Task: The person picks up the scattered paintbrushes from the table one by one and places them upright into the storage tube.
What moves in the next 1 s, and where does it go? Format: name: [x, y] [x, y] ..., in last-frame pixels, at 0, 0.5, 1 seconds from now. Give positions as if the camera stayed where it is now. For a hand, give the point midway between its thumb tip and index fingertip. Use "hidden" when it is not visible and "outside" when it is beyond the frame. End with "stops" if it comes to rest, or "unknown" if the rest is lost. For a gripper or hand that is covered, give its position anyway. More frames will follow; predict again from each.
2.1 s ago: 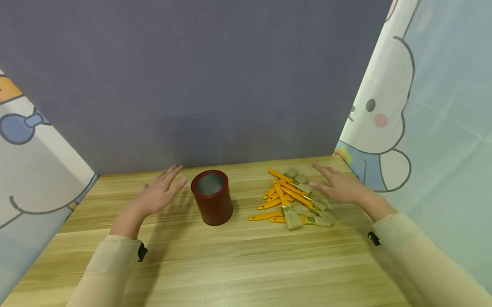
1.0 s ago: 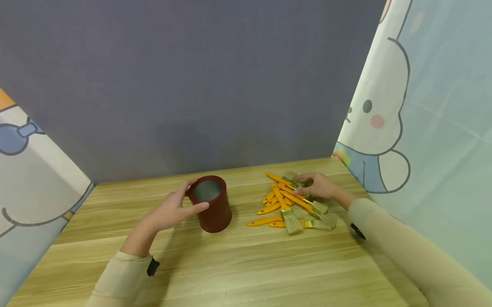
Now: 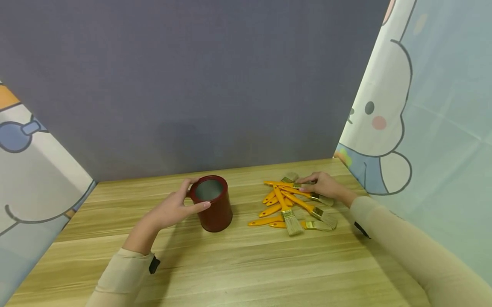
orange-handled paintbrush: [288, 184] [288, 183] [286, 163]
right hand: [299, 188] [301, 186] [293, 162]

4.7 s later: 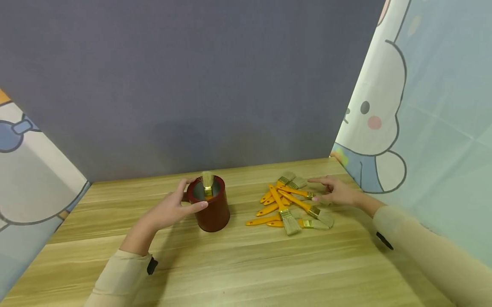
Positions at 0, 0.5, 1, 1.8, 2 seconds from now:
orange-handled paintbrush: [304, 194] [304, 194] [306, 194] [303, 180] [300, 166]
right hand: [313, 192] [315, 200] [315, 201] [313, 178] [308, 164]

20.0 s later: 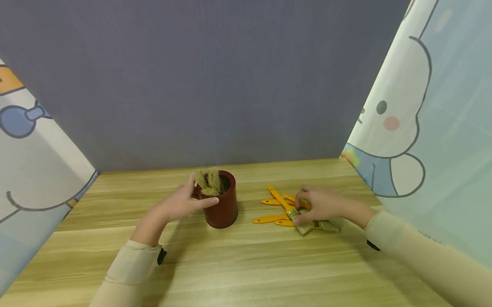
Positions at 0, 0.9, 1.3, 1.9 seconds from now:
orange-handled paintbrush: [289, 210] [284, 215] [286, 207] [270, 154]
right hand: [297, 220] [296, 219] [298, 207] [278, 150]

